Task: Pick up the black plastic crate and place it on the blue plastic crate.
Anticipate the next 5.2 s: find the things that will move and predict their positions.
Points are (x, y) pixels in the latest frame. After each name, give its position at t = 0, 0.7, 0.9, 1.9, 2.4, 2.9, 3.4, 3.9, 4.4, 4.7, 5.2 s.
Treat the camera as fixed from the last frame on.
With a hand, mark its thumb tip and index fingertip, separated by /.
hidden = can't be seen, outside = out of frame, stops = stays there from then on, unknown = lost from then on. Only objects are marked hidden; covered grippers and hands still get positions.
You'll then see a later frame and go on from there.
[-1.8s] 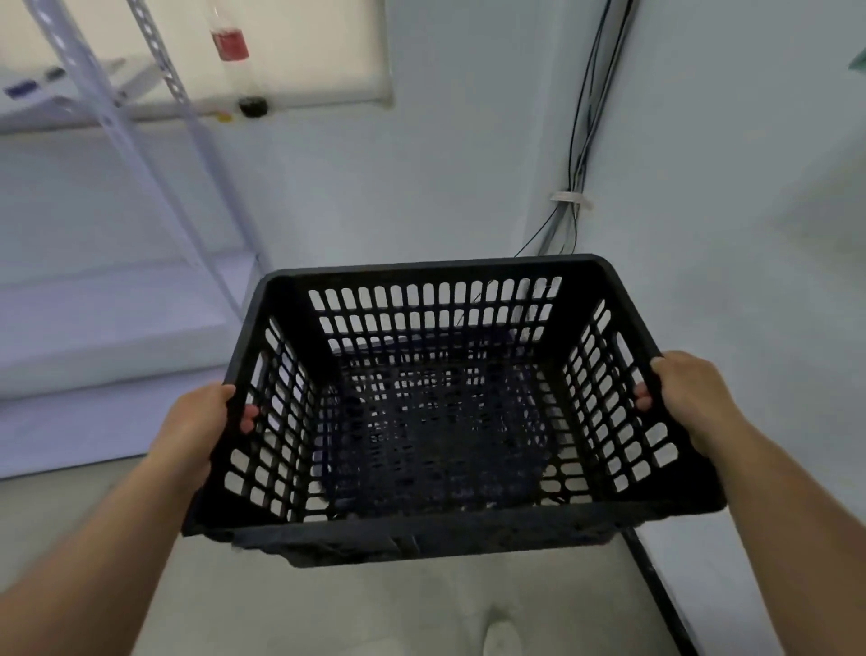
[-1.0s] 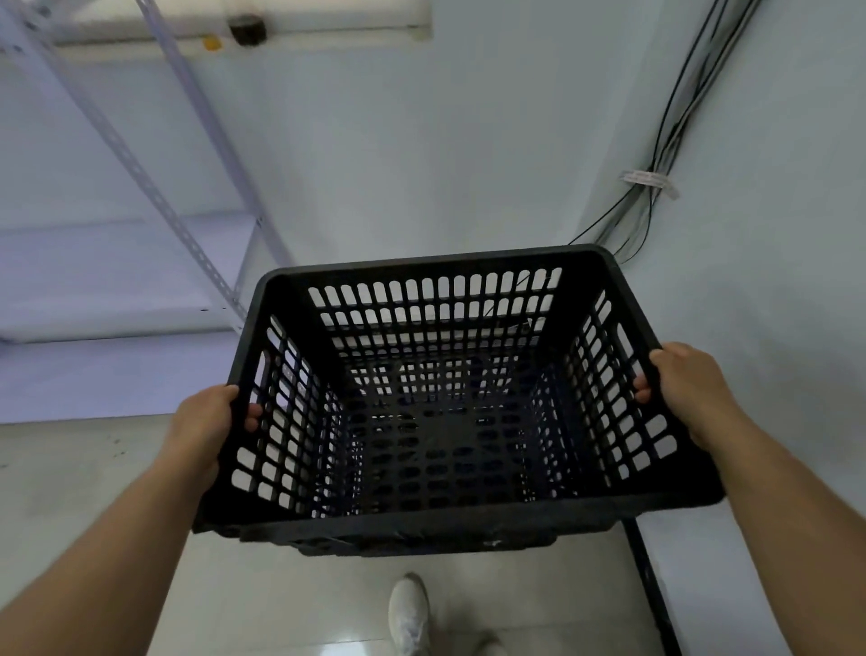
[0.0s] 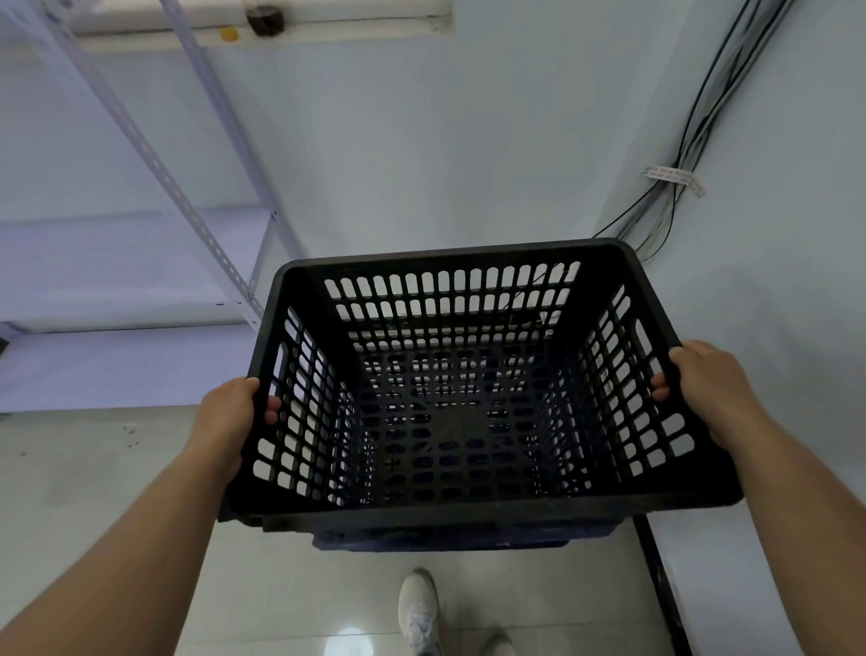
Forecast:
black plastic crate: (467, 392) (468, 405) (470, 400) (466, 398) (462, 411) (461, 397) (460, 400) (456, 401) (464, 401) (467, 407) (467, 407)
left hand: (255, 381)/(278, 398) (249, 395)/(271, 408) (252, 381)/(273, 394) (251, 386)/(273, 399) (246, 397)/(269, 415) (250, 384)/(271, 395) (252, 385)/(270, 394) (250, 388)/(271, 401) (313, 341)/(299, 316) (301, 379)/(269, 340) (65, 552)/(52, 497)
right hand: (676, 353)/(660, 362) (690, 364)/(668, 373) (682, 367)/(664, 380) (681, 364)/(662, 368) (687, 379)/(665, 383) (681, 360)/(661, 367) (679, 356)/(658, 364) (684, 349)/(674, 364) (620, 322)/(652, 292) (546, 332)/(574, 296) (356, 423)/(386, 380)

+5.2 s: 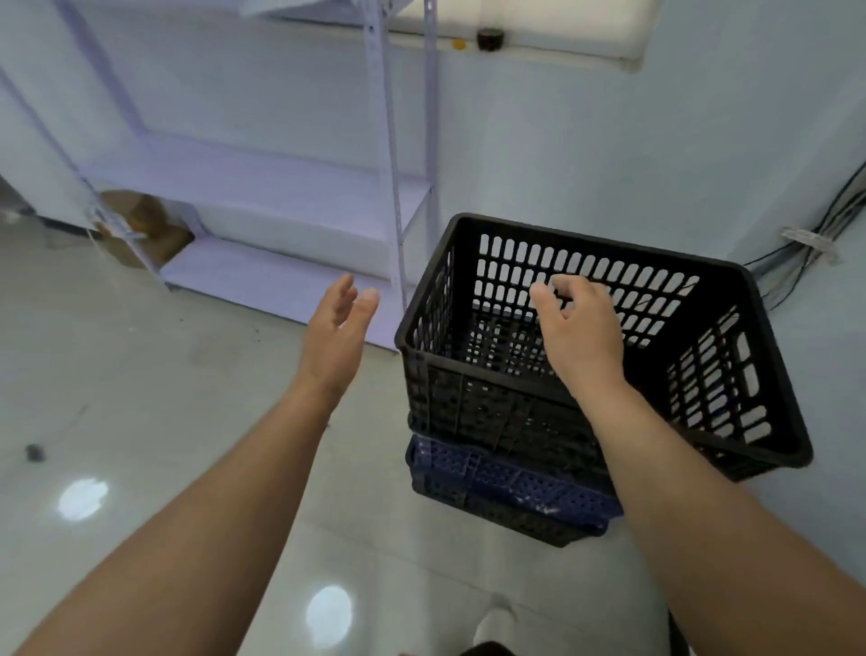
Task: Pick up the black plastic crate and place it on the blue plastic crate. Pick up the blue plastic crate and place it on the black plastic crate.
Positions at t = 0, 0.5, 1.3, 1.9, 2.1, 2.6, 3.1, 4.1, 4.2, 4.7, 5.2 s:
left hand: (369, 291)/(351, 271) (316, 362)/(320, 325) outside unknown
right hand: (540, 280)/(552, 274) (508, 409)/(538, 395) unknown

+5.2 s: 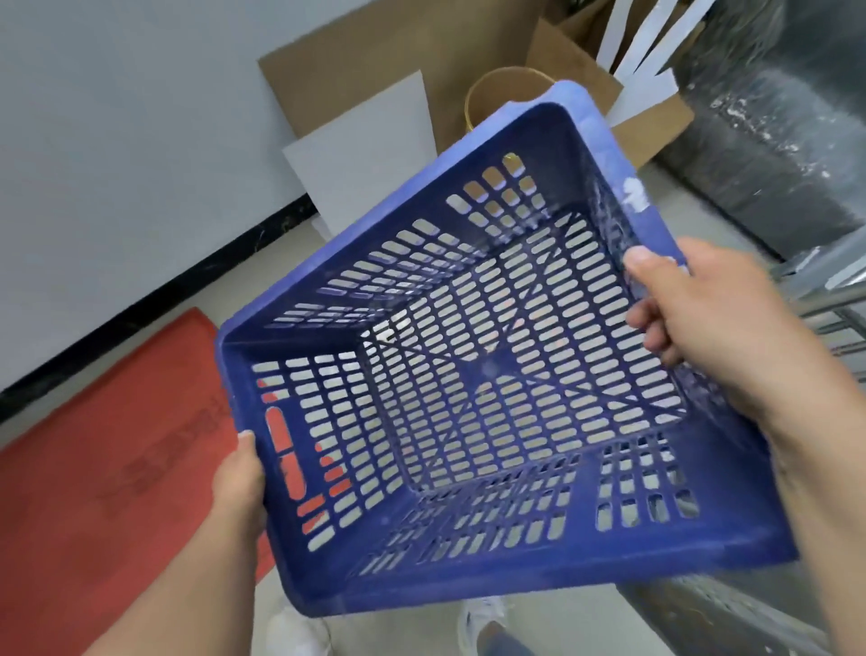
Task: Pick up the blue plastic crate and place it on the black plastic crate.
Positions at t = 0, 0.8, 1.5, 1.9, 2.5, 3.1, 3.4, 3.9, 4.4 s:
blue plastic crate: (501, 372) (130, 498) (11, 534) (19, 528) outside outside hidden hidden hidden
left hand: (252, 429)/(276, 447) outside outside outside outside outside unknown
right hand: (626, 244)/(621, 280) (252, 359)/(235, 380) (116, 394)/(118, 398) (110, 411)/(118, 417) (81, 413)/(93, 429) outside unknown

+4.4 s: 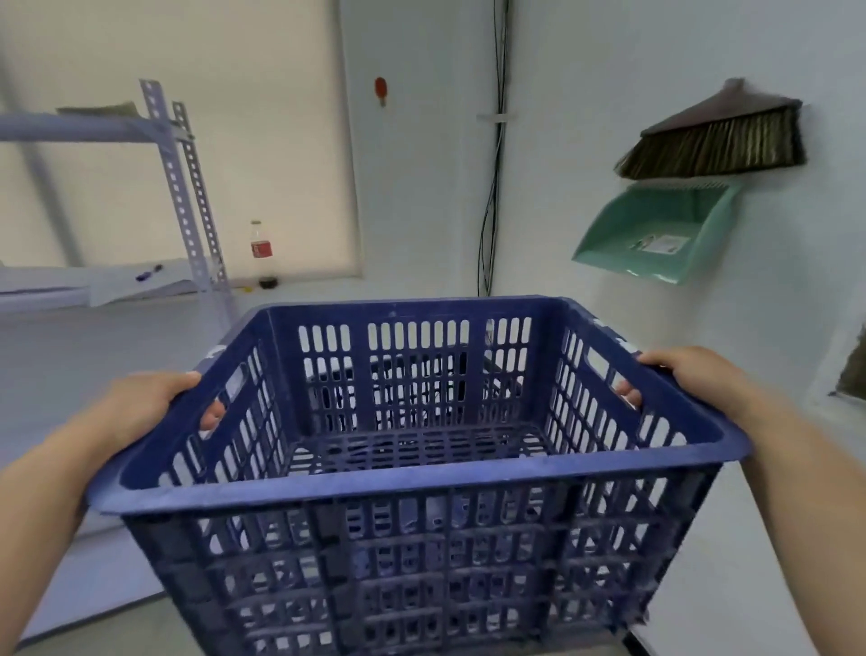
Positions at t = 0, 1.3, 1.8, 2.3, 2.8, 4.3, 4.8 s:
blue plastic crate: (419, 467) (423, 325) (422, 329) (423, 331) (423, 328) hidden (419, 328)
left hand: (202, 381)/(220, 411) (289, 299)/(295, 313) (299, 304)/(311, 316) (301, 306)/(309, 323) (304, 299)/(315, 314) unknown
right hand: (638, 357)/(622, 389) (514, 266)/(508, 276) (509, 272)/(503, 283) stops

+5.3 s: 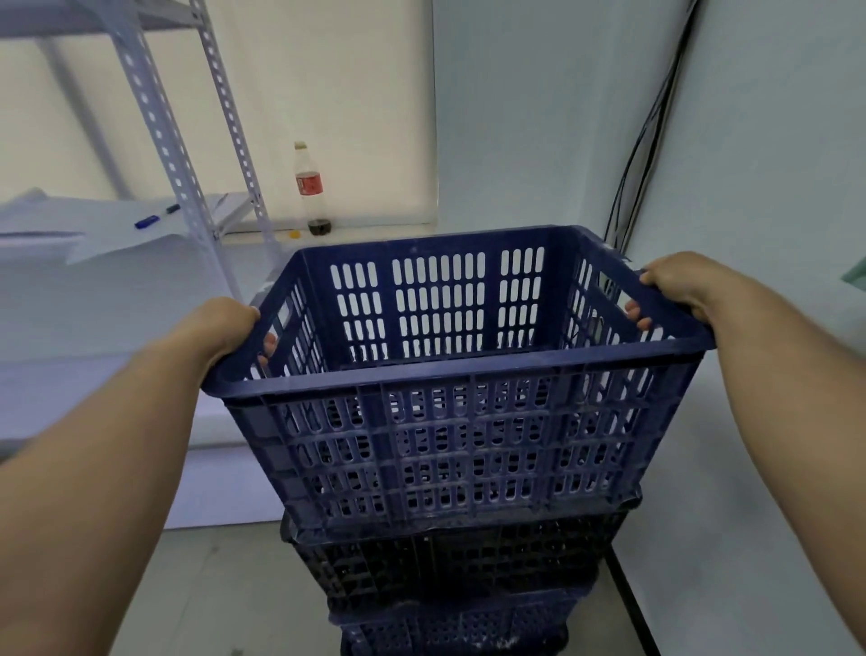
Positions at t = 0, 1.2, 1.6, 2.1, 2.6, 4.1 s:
blue plastic crate: (453, 379) (448, 390) (446, 387) (447, 387) (446, 371) (441, 361)
left hand: (254, 328)/(265, 351) (254, 309)/(258, 327) (263, 310)/(264, 284) (265, 307)/(275, 278) (273, 308)/(275, 317) (296, 300)/(278, 278)
right hand: (647, 282)/(634, 291) (646, 282)/(629, 286) (637, 296)/(627, 256) (638, 292)/(626, 252) (624, 276)/(621, 275) (604, 290)/(601, 250)

